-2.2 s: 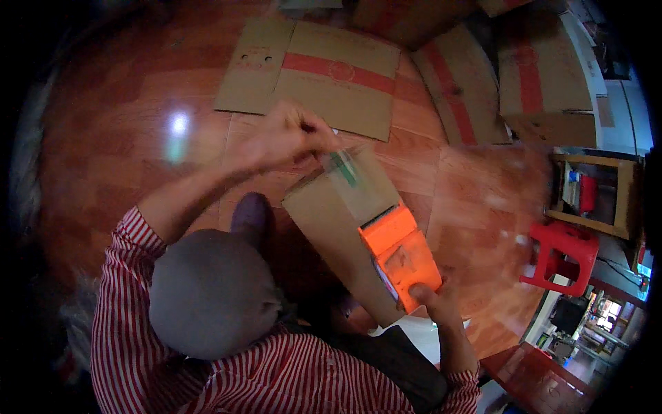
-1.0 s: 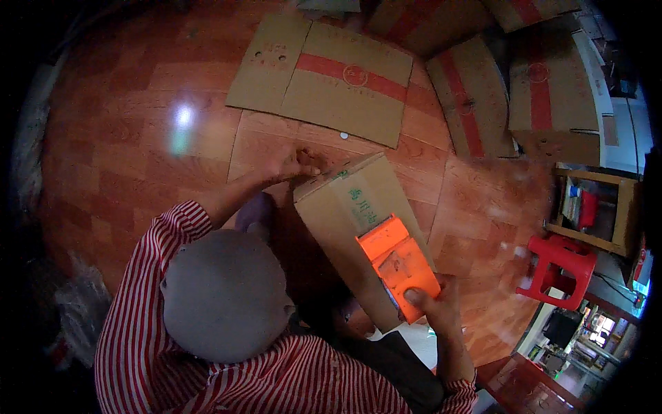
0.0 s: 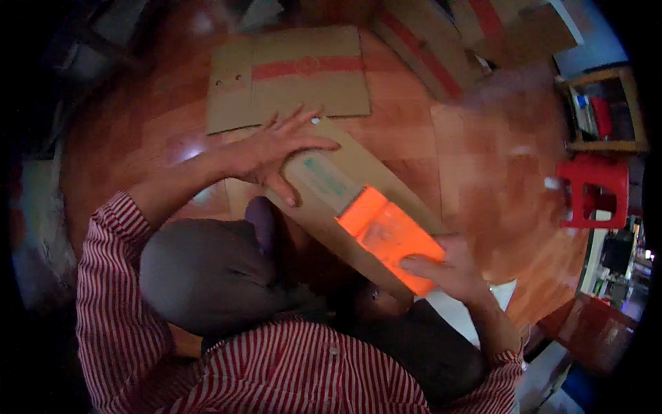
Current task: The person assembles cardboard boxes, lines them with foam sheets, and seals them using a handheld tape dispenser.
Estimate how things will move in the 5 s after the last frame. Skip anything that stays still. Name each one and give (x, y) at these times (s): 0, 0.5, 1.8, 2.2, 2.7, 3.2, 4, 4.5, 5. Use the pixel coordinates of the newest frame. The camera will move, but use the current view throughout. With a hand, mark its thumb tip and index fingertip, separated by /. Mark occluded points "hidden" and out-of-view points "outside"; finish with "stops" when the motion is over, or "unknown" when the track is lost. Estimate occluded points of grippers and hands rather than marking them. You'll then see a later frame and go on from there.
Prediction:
brown cardboard box with red stripe: (350, 202) (368, 222) (393, 225) (386, 215) (375, 212) (371, 207) (391, 202) (367, 206) (371, 196)
orange tape dispenser: (390, 238) (469, 305) (415, 266) (426, 288) (432, 291) (408, 263) (451, 261) stops
left hand: (288, 201)/(330, 147) (282, 208)/(316, 137) (392, 210)/(421, 186) (400, 208)/(420, 181) (397, 205)/(414, 177) (399, 206)/(413, 179) (389, 119)/(386, 89) (292, 140)/(299, 126) (289, 139)/(293, 137)
right hand: (407, 267)/(407, 253) (475, 326)/(476, 316) (415, 280)/(415, 275) (426, 305)/(425, 298) (434, 306)/(433, 299) (400, 267)/(413, 267) (466, 229)/(467, 217) (453, 222)/(450, 208) (438, 227)/(427, 213)

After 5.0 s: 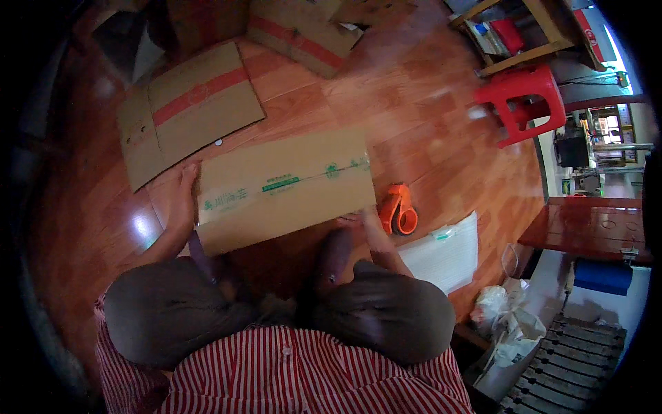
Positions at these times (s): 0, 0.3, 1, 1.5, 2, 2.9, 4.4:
brown cardboard box with red stripe: (284, 188) (278, 175) (285, 190) (256, 196) (257, 192) (269, 205) (269, 205)
orange tape dispenser: (398, 211) (399, 210) (406, 212) (405, 201) (396, 179) (500, 209) (341, 182)
left hand: (191, 166)/(196, 163) (200, 217)/(204, 213) (329, 111)/(331, 118) (287, 122)/(287, 131) (272, 120)/(273, 125) (318, 104)/(320, 118) (278, 129)/(275, 143)
right hand: (366, 193)/(352, 184) (386, 191)/(392, 187) (393, 232)/(406, 228) (381, 211)/(389, 209) (367, 194)/(374, 186) (366, 220)/(366, 180) (345, 229)/(346, 187)

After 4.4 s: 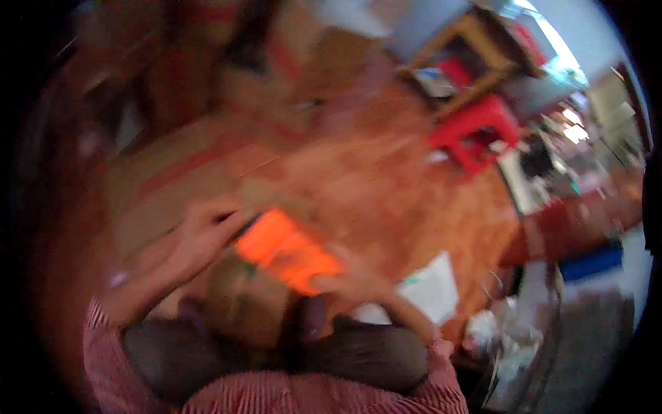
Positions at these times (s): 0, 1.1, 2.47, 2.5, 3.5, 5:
orange tape dispenser: (288, 252) (348, 282) (337, 276) (336, 275) (348, 273) (345, 276)
left hand: (245, 210)/(245, 220) (155, 207)/(161, 216) (193, 239)/(200, 233) (197, 243)/(205, 237) (222, 256)/(219, 243) (213, 249)/(208, 240)
right hand: (307, 282)/(305, 250) (365, 295)/(361, 283) (348, 287)/(345, 280) (348, 286)/(345, 279) (358, 283)/(355, 276) (355, 285)/(353, 279)

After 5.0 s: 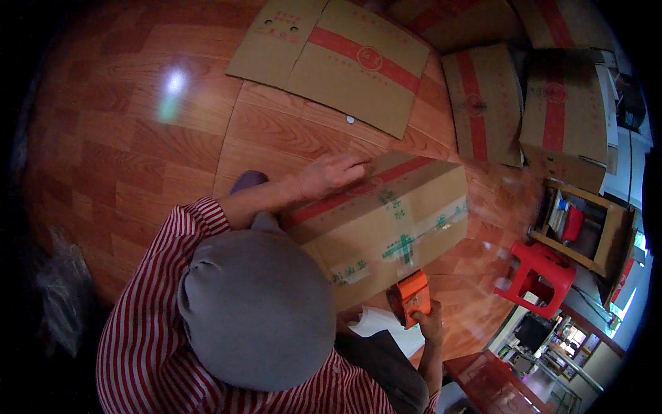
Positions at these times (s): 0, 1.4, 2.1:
left hand: (354, 181)/(362, 172) (348, 141)/(353, 139) (343, 164)/(348, 170)

